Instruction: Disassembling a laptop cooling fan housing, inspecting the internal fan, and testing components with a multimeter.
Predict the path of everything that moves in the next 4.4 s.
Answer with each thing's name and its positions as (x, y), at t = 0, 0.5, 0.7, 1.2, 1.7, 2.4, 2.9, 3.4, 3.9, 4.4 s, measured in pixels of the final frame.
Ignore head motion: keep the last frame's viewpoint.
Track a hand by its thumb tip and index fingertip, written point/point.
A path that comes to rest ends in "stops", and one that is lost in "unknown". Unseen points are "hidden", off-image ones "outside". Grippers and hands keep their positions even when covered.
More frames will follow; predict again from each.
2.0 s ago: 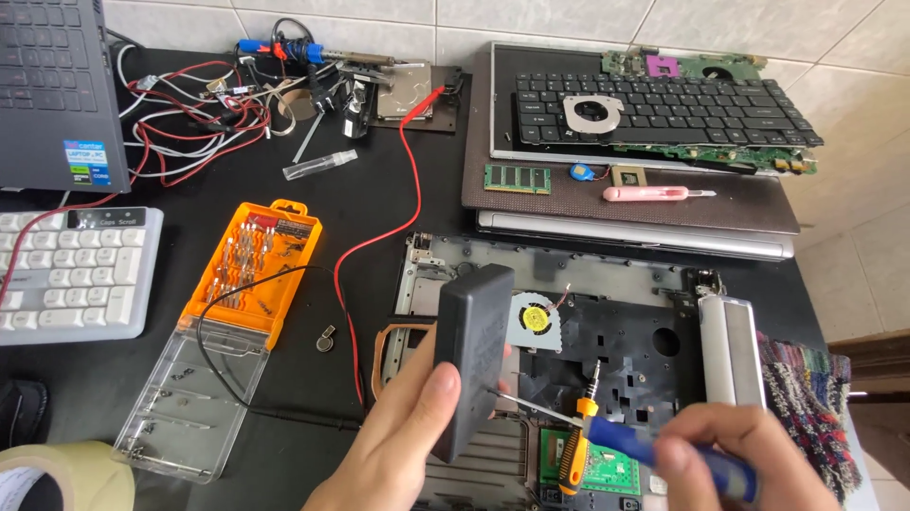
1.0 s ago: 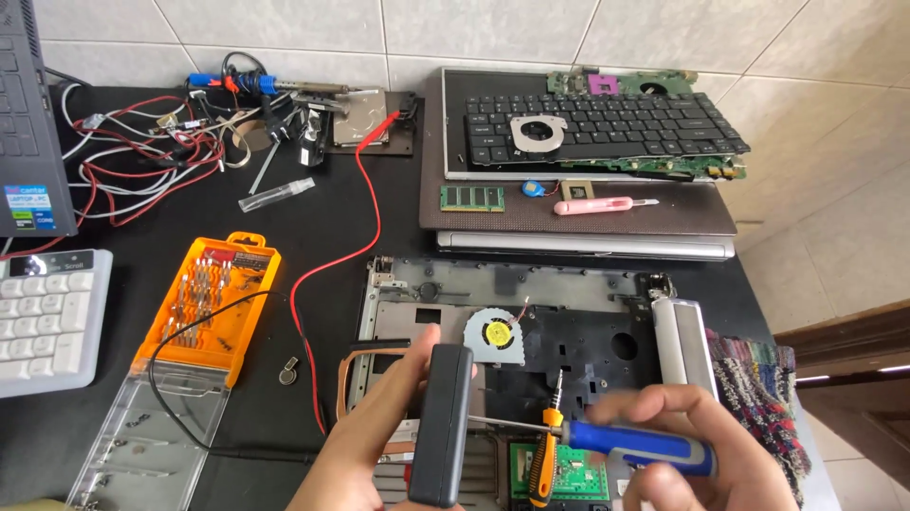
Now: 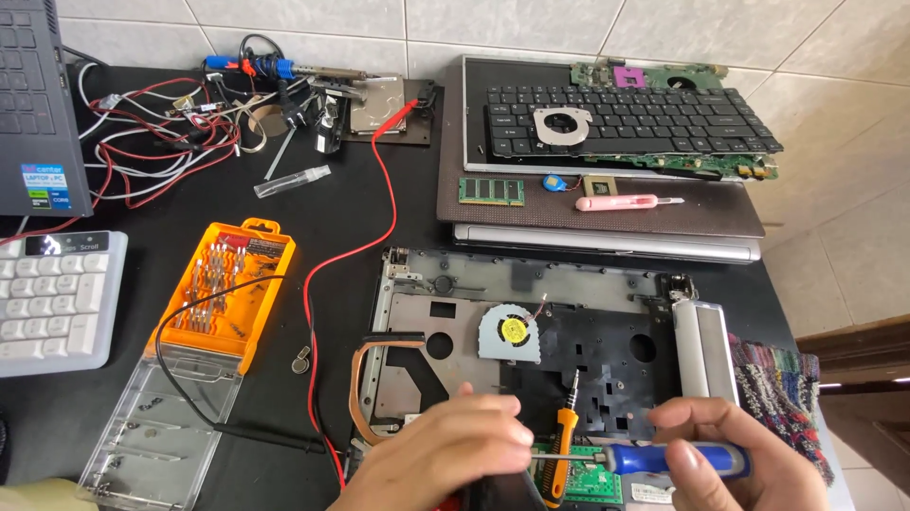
black multimeter: (498, 491) (504, 489) (505, 486) (501, 483) (523, 506) (495, 485) (500, 490) (435, 401) (442, 413) (430, 411)
blue-handled screwdriver: (633, 458) (626, 444) (626, 440) (622, 442) (631, 453) (617, 441) (617, 443) (598, 449) (595, 477) (596, 484)
left hand: (492, 496)/(533, 453) outside/(531, 456) outside/(529, 439) outside/(523, 440) outside/(537, 484) outside/(515, 439) outside/(526, 451) (462, 456)/(477, 392) (447, 411)/(479, 411) (430, 405)/(474, 414)
right hand: (669, 434)/(649, 414) (661, 423)/(637, 390) (657, 434)/(644, 386) (656, 438)/(646, 406) (648, 433)/(644, 413) (659, 420)/(639, 391) (680, 399)/(635, 396) (614, 457)/(608, 444) (621, 496)/(617, 424) outside/(620, 433)

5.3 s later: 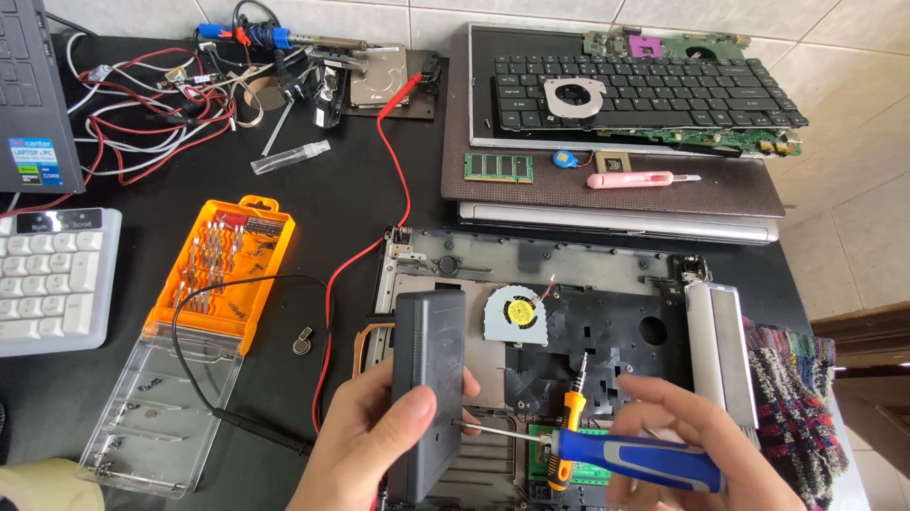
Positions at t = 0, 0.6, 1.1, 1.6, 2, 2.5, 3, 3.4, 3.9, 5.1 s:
blue-handled screwdriver: (597, 450) (589, 439) (586, 438) (585, 435) (584, 441) (588, 436) (588, 436) (585, 439) (580, 439) (605, 448)
left hand: (427, 383)/(470, 382) (437, 391)/(472, 385) (434, 390)/(463, 375) (436, 388)/(466, 377) (436, 392)/(465, 377) (423, 387)/(463, 374) (422, 395)/(459, 374) (427, 394)/(462, 372) (430, 396)/(462, 372) (394, 387)/(459, 366)
right hand: (612, 485)/(608, 423) (617, 454)/(600, 420) (616, 448)/(601, 397) (637, 416)/(604, 373) (637, 420)/(612, 363) (621, 439)/(625, 350) (650, 413)/(625, 354) (626, 423)/(618, 360) (611, 424)/(607, 405) (644, 444)/(642, 422)

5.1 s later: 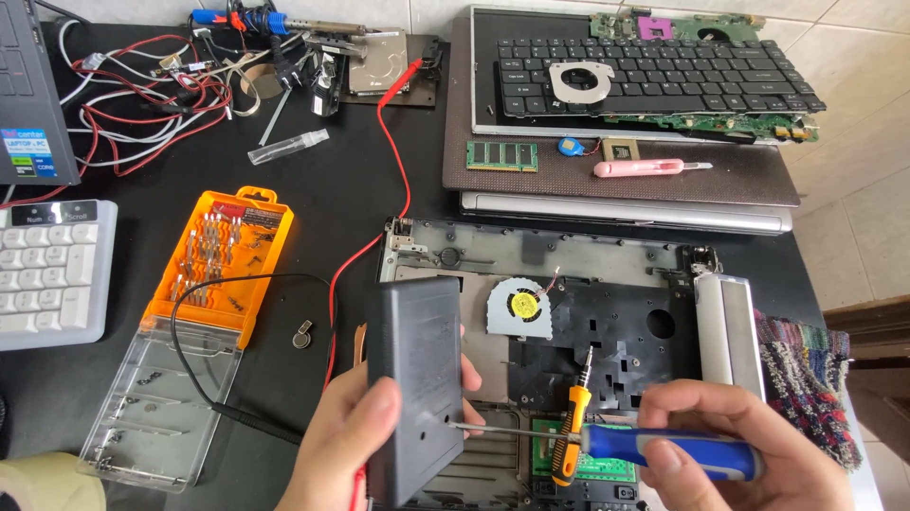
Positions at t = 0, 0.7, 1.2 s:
black multimeter: (417, 387) (377, 400) (384, 397)
blue-handled screwdriver: (611, 443) (630, 478) (615, 478)
left hand: (393, 383)/(461, 361) (306, 382)/(466, 358) (314, 380)/(466, 352)
right hand: (652, 440)/(650, 417) (690, 488)/(687, 439) (674, 497)/(669, 441)

